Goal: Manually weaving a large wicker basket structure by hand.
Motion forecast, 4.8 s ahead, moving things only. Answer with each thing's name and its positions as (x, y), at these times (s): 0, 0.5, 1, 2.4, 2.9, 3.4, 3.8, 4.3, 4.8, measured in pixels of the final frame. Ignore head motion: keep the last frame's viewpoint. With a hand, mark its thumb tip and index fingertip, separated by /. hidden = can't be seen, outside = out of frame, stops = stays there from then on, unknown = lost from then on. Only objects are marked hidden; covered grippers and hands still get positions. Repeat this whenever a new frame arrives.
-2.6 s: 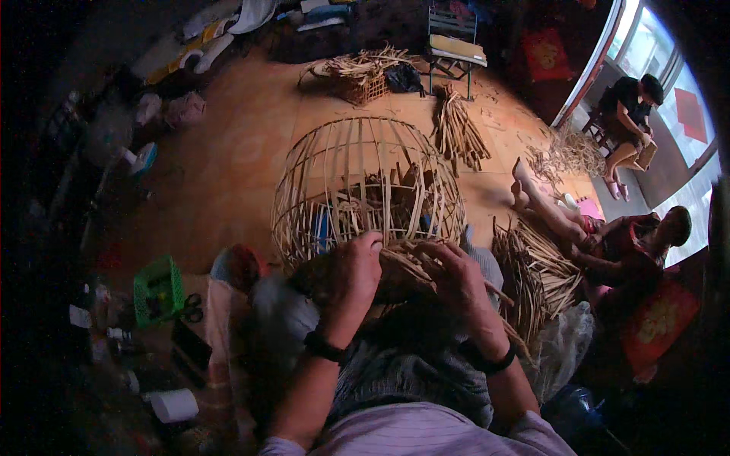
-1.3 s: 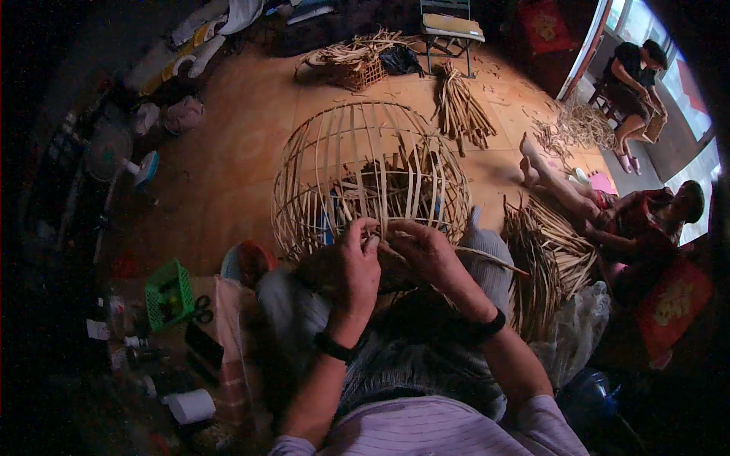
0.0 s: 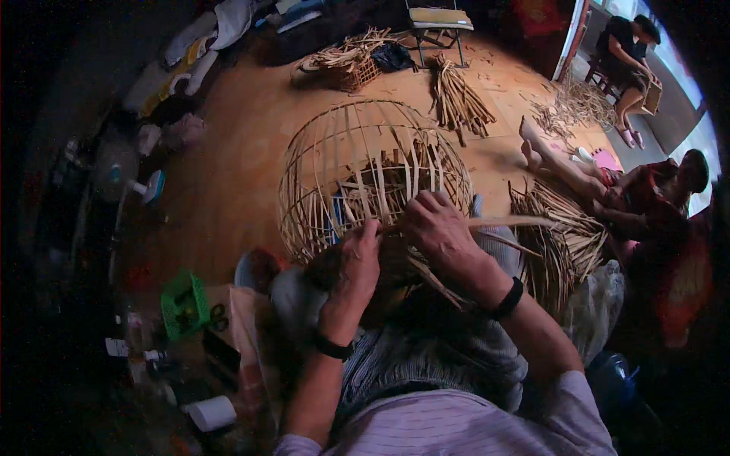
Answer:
short brown reed strand: hidden hidden hidden (418, 231) (428, 205) (415, 184) (406, 139) (400, 140) (390, 143)
long tan reed strand: (490, 222) (501, 233) (503, 231) (491, 234) (441, 234) (502, 235) (437, 238) (508, 237) (506, 241)
left hand: (372, 238)/(376, 226) (379, 238)/(376, 222) (374, 242)/(369, 221) (380, 235)/(384, 222) (381, 235)/(381, 222) (386, 230)/(386, 211) (387, 232)/(385, 216) (389, 227)/(387, 211) (393, 226)/(388, 208)
right hand: (418, 242)/(403, 220) (419, 250)/(406, 216) (433, 254)/(419, 234) (414, 220)/(405, 236) (451, 228)/(448, 217) (409, 188)/(405, 195) (408, 174)/(406, 184) (410, 188)/(417, 189) (417, 192)/(409, 182)

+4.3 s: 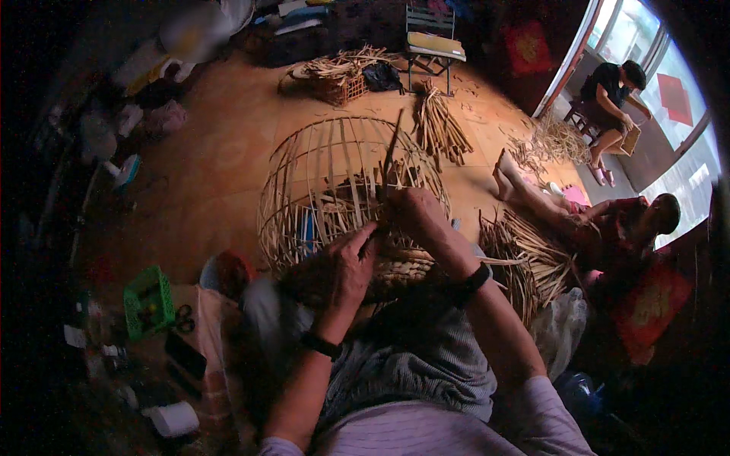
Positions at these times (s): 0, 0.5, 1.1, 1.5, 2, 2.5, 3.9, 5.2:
short brown reed strand: (389, 160) (379, 161) (357, 183) (380, 176) (401, 224) (403, 268) (426, 288) (463, 278)
long tan reed strand: (485, 260) (482, 264) (475, 263) (475, 265) (507, 321) (413, 238) (390, 228) hidden
left hand: (370, 243)/(371, 226) (375, 241)/(372, 224) (367, 240)/(363, 227) (371, 239)/(370, 227) (369, 243)/(367, 227) (380, 245)/(370, 226) (366, 244)/(366, 232) (367, 269)/(358, 246)
right hand: (393, 207)/(399, 208) (400, 211)/(393, 201) (387, 207)/(389, 201) (403, 217)/(406, 202) (416, 247)/(413, 242) (450, 224)/(441, 228) (401, 235)/(399, 226) (395, 271)/(399, 254)

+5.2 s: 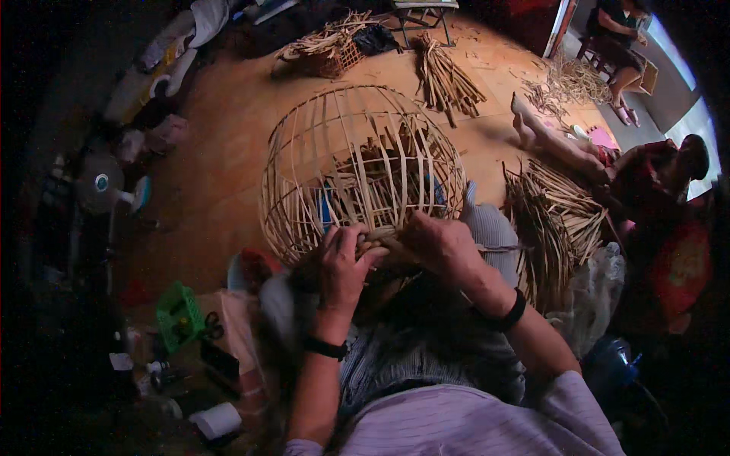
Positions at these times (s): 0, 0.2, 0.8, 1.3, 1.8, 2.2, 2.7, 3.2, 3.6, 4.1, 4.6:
large round wicker basket frame: (362, 180) (359, 180) (361, 185) (358, 188) (353, 189) (354, 189) (372, 195) (367, 185) stops
flat pale reed strip: hidden hidden hidden hidden hidden hidden hidden hidden hidden (536, 273) (583, 208)
short brown reed strand: (485, 249) (484, 248) hidden hidden hidden hidden (402, 242) (388, 239) (380, 239) (383, 239) (416, 243)
long tan reed strand: hidden hidden (529, 307) (519, 305) (520, 289) (519, 298) (437, 301) (426, 321) (424, 326) (428, 325) (435, 306)
left hand: (378, 249)/(364, 228) (382, 241)/(366, 231) (331, 252)/(333, 261) (327, 257)/(334, 242) (340, 254)/(343, 245) (339, 253)/(347, 241) (326, 250)/(334, 242) (295, 250)/(291, 239) (293, 250)/(290, 239) (298, 251)/(297, 239) (328, 255)/(329, 244)
right hand: (408, 248)/(412, 228) (411, 246)/(412, 223) (394, 270)/(378, 247) (389, 268)/(377, 241) (390, 264)/(380, 245) (390, 286)/(378, 250) (526, 230)/(522, 222) (511, 309)/(514, 305) (494, 309)/(493, 306) (542, 279)/(544, 274) (587, 216)/(576, 202)

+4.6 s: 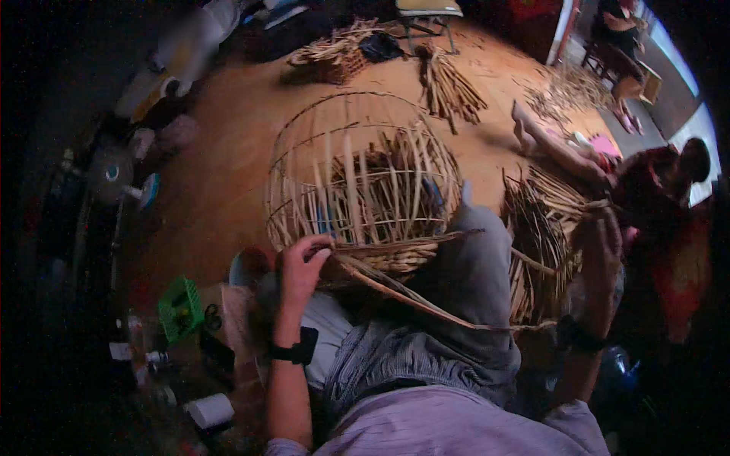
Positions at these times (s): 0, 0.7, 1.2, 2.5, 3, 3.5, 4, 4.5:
large round wicker basket frame: (363, 188) (339, 191) (341, 191) (347, 190) stops
flat pale reed strip: (576, 210) (461, 255) (450, 254) (450, 228) (447, 237) (424, 235) (430, 225) (476, 221)
long tan reed strand: (428, 306) hidden hidden hidden hidden (381, 270) (351, 279) (364, 236)
left hand: (326, 253)/(327, 242) (342, 245)/(341, 238) (336, 246)/(338, 234) (339, 255)/(345, 236) (343, 249)/(346, 236) (341, 247)/(346, 236) (345, 245)/(348, 235) (346, 256)/(340, 236)
right hand: (580, 217)/(569, 204) (367, 238)/(370, 230) (366, 241)/(363, 223) (379, 246)/(366, 220) (387, 267)/(369, 239) (401, 279)/(392, 260) (364, 312)/(360, 300) (388, 236)/(359, 244)

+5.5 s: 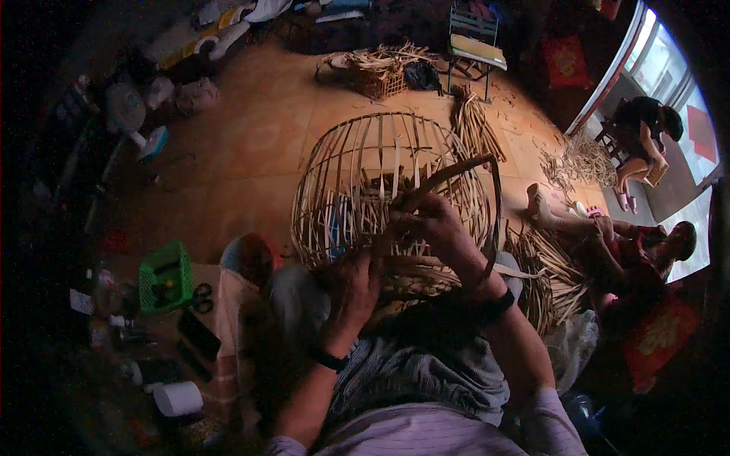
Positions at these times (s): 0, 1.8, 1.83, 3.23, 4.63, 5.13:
large round wicker basket frame: (390, 205) (393, 203) (396, 203) (408, 211) (393, 208) (400, 207)
flat pale reed strip: (502, 269) (488, 277) (489, 278) (501, 328) (530, 363) (435, 309)
long tan reed strand: (451, 171) (360, 177) (365, 176) (372, 190) (390, 219) (442, 291)
left hand: (376, 263)/(375, 256) (378, 242)/(370, 249) (379, 241)/(369, 249) (376, 256)/(369, 248) (383, 257)/(378, 249) (383, 253)/(379, 247)
right hand: (399, 214)/(399, 213) (407, 239)/(412, 223) (408, 239)/(413, 224) (421, 260)/(431, 254) (422, 282)/(430, 269) (490, 329)/(471, 323)

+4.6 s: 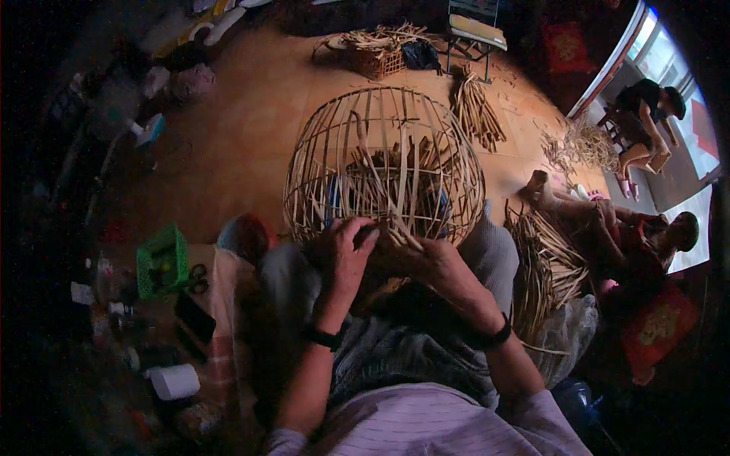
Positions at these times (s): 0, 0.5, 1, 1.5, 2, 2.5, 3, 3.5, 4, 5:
flat pale reed strip: (527, 344) (428, 286) (433, 288) (433, 280) (386, 249) (404, 267) (410, 269) (436, 246) (453, 212) (478, 161)
long tan reed strand: (382, 194) (435, 266) (502, 276) (504, 232) (485, 285) (486, 266) (457, 253) (456, 255) (455, 257) (495, 278)
left hand: (375, 232)/(370, 224) (375, 229)/(370, 222) (365, 239)/(371, 223) (368, 237)/(378, 220) (365, 239)/(370, 226) (367, 235)/(372, 224) (374, 231)/(378, 222) (379, 239)/(380, 226) (390, 239)/(384, 229) (379, 230)/(380, 220)
right hand: (415, 259)/(424, 245) (485, 307)/(465, 301) (444, 284)/(449, 258) (413, 245)/(408, 213) (406, 272)/(400, 255) (429, 265)/(431, 244) (429, 302)/(435, 291) (480, 255)/(460, 256) (564, 182)/(508, 194) (405, 229)/(406, 202)

